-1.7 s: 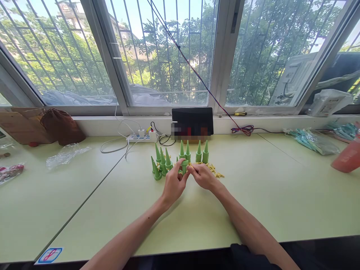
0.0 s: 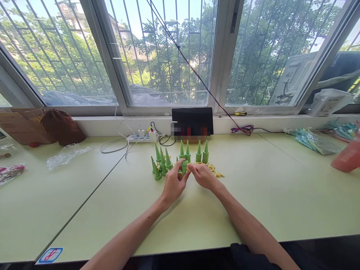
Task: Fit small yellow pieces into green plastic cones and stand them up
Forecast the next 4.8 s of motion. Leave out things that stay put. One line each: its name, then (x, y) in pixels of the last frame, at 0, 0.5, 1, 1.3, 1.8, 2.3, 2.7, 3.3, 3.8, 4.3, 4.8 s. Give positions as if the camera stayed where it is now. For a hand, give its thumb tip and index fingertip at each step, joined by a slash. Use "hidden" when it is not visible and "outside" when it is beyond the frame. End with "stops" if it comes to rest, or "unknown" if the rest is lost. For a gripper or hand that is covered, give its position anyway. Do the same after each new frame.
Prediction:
left hand: (190, 171)/(186, 161) (190, 171)/(185, 157) (188, 172)/(188, 163) (188, 171)/(188, 165) (188, 171)/(190, 167) (191, 175)/(188, 181) (186, 172)/(186, 173) (188, 173)/(189, 168) (189, 178)/(191, 179) (190, 179)/(191, 183) (191, 180)/(192, 186)
right hand: (189, 165)/(196, 176) (191, 163)/(190, 165) (194, 160)/(192, 162) (193, 161)/(192, 164) (194, 161)/(192, 165) (197, 159)/(196, 164) (196, 159)/(195, 164) (197, 160)/(196, 165) (200, 161)/(199, 165) (202, 159)/(198, 151) (196, 161)/(196, 148)

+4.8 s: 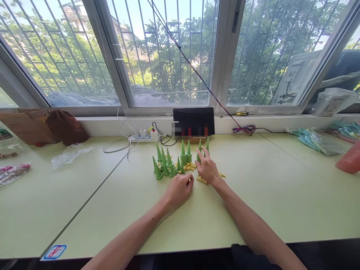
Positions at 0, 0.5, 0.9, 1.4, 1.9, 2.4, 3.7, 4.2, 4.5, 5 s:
green plastic cone: (200, 148) (200, 147) (199, 148) (199, 147) (201, 141) (202, 139) (190, 168) (192, 165) (194, 165) (218, 146)
green plastic cone: hidden hidden hidden hidden (200, 146) (201, 144) (189, 173) (191, 172) (193, 174) (195, 173)
right hand: (198, 161)/(197, 148) (199, 159)/(197, 146) (201, 158)/(197, 146) (202, 159)/(196, 149) (203, 154)/(198, 143) (204, 153)/(197, 143) (191, 163)/(189, 163) (193, 161)/(192, 161) (194, 159)/(193, 159) (215, 150)/(219, 144)

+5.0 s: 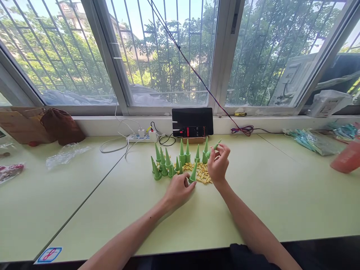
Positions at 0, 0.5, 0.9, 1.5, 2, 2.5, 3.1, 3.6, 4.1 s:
green plastic cone: (217, 146) (213, 157) (210, 156) stops
green plastic cone: (193, 173) (193, 173) (193, 172) (194, 170) (190, 166) (193, 168) (195, 170) (194, 168) (187, 164)
left hand: (195, 182)/(192, 184) (195, 181)/(193, 182) (195, 179)/(193, 178) (195, 178)/(194, 175) (196, 175)/(193, 175) (197, 177)/(194, 177) (198, 180)/(196, 178) (197, 178)/(195, 176) (193, 172)/(190, 169)
right hand: (214, 150)/(218, 145) (215, 157)/(214, 152) (214, 157)/(213, 151) (214, 152)/(216, 148) (199, 165)/(198, 169) (199, 173)/(199, 171) (200, 173)/(200, 170) (197, 167)/(199, 167) (196, 158)/(195, 163)

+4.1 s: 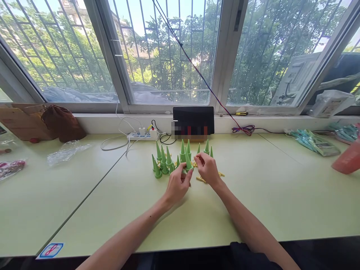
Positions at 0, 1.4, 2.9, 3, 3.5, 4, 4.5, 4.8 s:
left hand: (193, 170)/(191, 168) (192, 167)/(194, 171) (191, 167)/(190, 172) (192, 168)/(190, 171) (191, 170)/(190, 172) (192, 171)/(189, 174) stops
right hand: (196, 157)/(196, 162) (194, 159)/(193, 164) (192, 160)/(192, 165) (192, 160)/(192, 166) (191, 161)/(194, 168) (192, 161)/(197, 170) (193, 162)/(200, 170) (193, 162)/(200, 171)

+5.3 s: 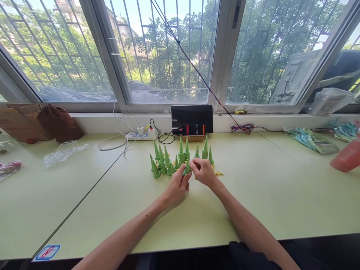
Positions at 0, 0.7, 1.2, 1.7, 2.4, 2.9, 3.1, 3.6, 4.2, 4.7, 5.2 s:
left hand: (192, 173)/(188, 176) (192, 174)/(188, 176) (192, 174)/(187, 177) (192, 174)/(187, 177) (192, 173)/(190, 175) (193, 173)/(189, 175) (193, 173)/(191, 175) (193, 172)/(191, 174) (193, 173)/(189, 176) (193, 173)/(191, 175) (192, 170)/(189, 168)

